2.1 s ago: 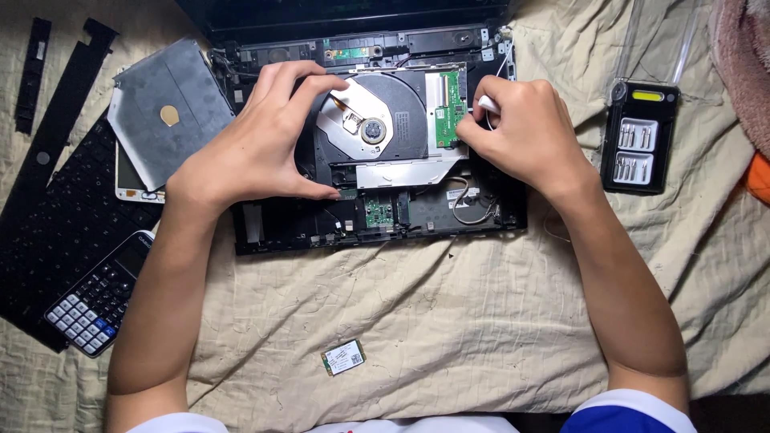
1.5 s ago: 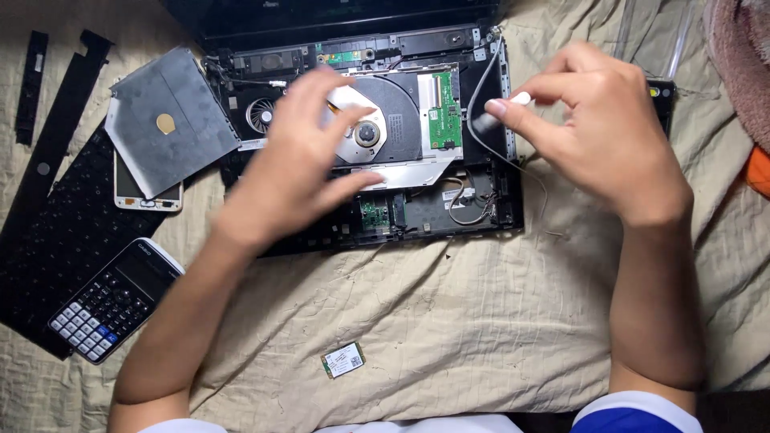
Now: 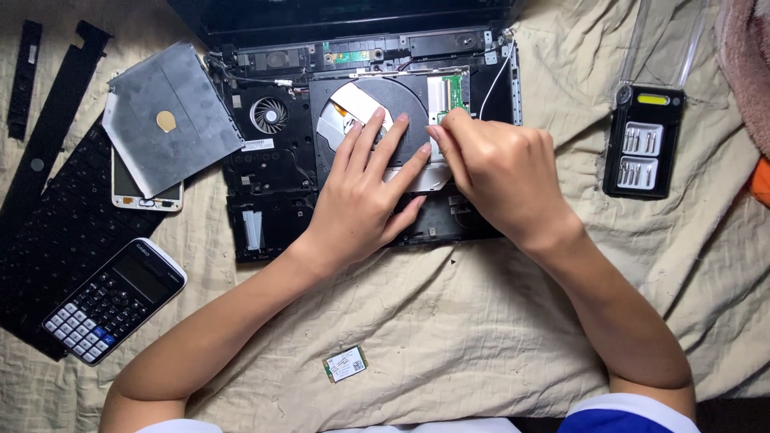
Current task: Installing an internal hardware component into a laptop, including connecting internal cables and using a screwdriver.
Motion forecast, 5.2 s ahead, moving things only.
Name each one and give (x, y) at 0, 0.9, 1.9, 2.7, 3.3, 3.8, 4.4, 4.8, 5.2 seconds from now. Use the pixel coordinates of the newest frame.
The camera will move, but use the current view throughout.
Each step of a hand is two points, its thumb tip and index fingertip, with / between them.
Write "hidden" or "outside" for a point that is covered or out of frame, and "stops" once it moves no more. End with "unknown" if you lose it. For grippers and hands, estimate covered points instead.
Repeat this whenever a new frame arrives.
right hand: (434, 128)/(460, 148) (449, 129)/(427, 121) (450, 140)/(415, 119) (447, 138)/(447, 115) (452, 142)/(448, 114) (452, 147)/(450, 125) (449, 151)/(448, 125) (449, 143)/(444, 124) (458, 147)/(447, 124)

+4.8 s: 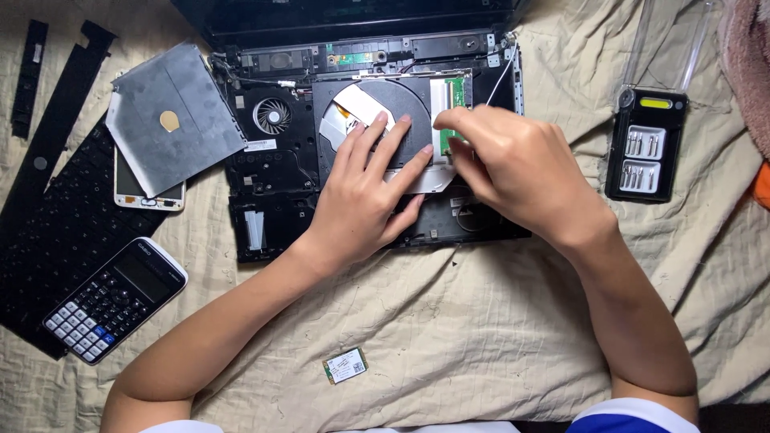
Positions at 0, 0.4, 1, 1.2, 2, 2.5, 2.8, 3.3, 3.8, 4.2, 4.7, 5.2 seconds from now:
white precision screwdriver: (457, 144) (459, 146) (542, 60) (521, 63) (514, 88) (507, 58) (494, 44) (484, 49) (474, 55) (482, 45) (485, 58) (510, 49)
right hand: (450, 144)/(444, 125) (458, 148)/(447, 126) (517, 54)/(511, 54) (514, 55)/(501, 50) (491, 74)/(497, 83) (481, 35)/(493, 50) (462, 42)/(482, 54) (461, 38)/(475, 43) (475, 61)/(444, 36) (466, 47)/(474, 40) (478, 58)/(490, 55) (483, 39)/(503, 53)

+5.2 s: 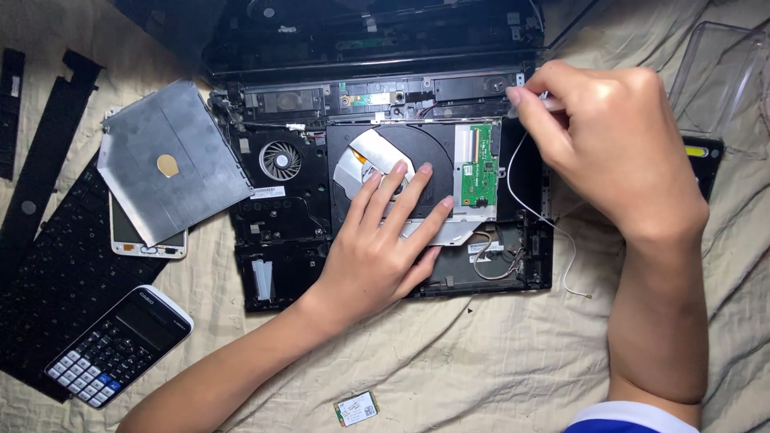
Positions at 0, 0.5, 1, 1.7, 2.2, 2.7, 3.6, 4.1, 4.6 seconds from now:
white precision screwdriver: (547, 103) (528, 109) (514, 103) (494, 94) (517, 104) (531, 107) (571, 93) (597, 84) (544, 77)
right hand: (517, 91)/(538, 106) (509, 102)/(534, 118) (493, 110)/(519, 115) (502, 100)/(499, 90) (510, 103)/(505, 77) (518, 98)/(506, 69) (500, 105)/(496, 91) (574, 87)/(566, 45) (521, 82)/(509, 104)

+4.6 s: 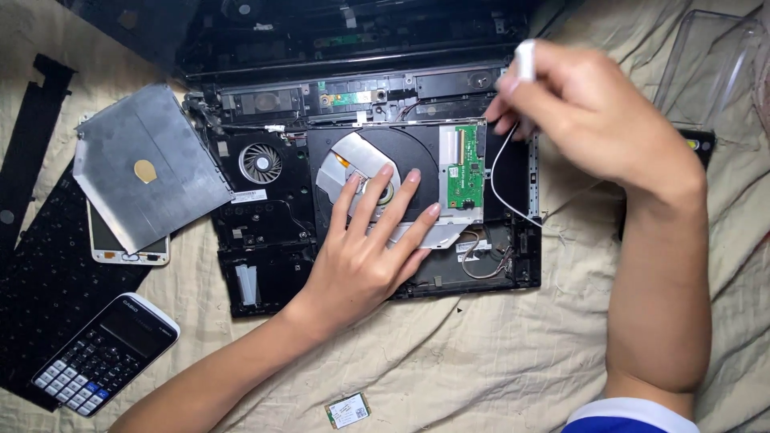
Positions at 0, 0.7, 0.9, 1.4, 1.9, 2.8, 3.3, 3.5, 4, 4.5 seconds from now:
white precision screwdriver: (525, 75) (545, 68) (538, 70) (509, 97) (502, 105) hidden hidden hidden (474, 96) (477, 98)
left hand: (432, 246)/(437, 207) (435, 247)/(433, 218) stops
right hand: (502, 80)/(491, 102) (520, 51)/(519, 87) (515, 53)/(514, 88) (463, 121)/(515, 123) (473, 109)/(491, 113) (473, 118)/(485, 111) (475, 106)/(451, 49) (479, 110)/(465, 43) (476, 98)/(479, 87) (488, 115)/(457, 73)

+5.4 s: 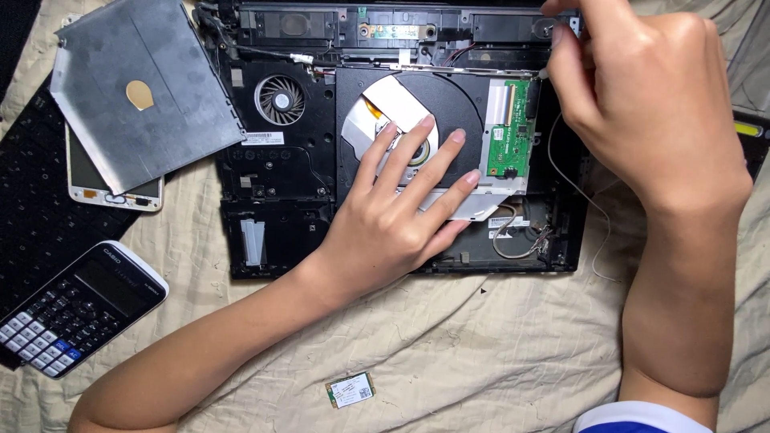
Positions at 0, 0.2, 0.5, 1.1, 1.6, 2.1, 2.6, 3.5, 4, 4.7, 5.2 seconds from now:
white precision screwdriver: (550, 66) (557, 66) (550, 31) (571, 59) (586, 57) (573, 52) (569, 55) (573, 51) (574, 50) (575, 54) (575, 57)
right hand: (568, 36)/(559, 10) (559, 20)/(576, 8) (556, 43)/(540, 3) (551, 60)/(553, 16) (552, 59)/(568, 30) (548, 52)/(569, 38) (553, 60)/(571, 48) (545, 54)/(571, 39) (562, 49)/(573, 35) (570, 64)/(563, 39) (564, 53)/(572, 46)

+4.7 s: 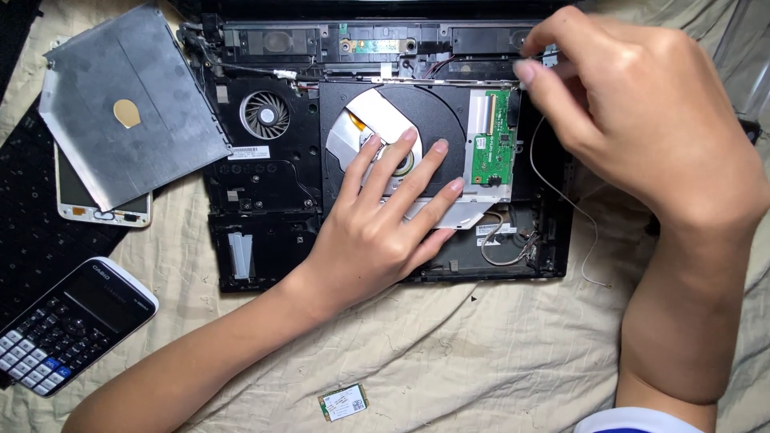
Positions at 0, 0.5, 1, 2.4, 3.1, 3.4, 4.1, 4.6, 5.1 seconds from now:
white precision screwdriver: (547, 65) (549, 68) (546, 69) hidden (530, 78) (544, 58) (547, 48) (557, 74) (544, 79)
left hand: (457, 224)/(461, 183) (461, 241)/(482, 176) (451, 228)/(474, 178) stops
right hand: (543, 74)/(536, 51) (538, 63)/(546, 56) (534, 70)/(551, 58) (511, 57)/(561, 70) (547, 65)/(542, 40) (528, 47)/(550, 45) (531, 43)/(553, 34) (536, 70)/(549, 82) (523, 81)/(535, 81)

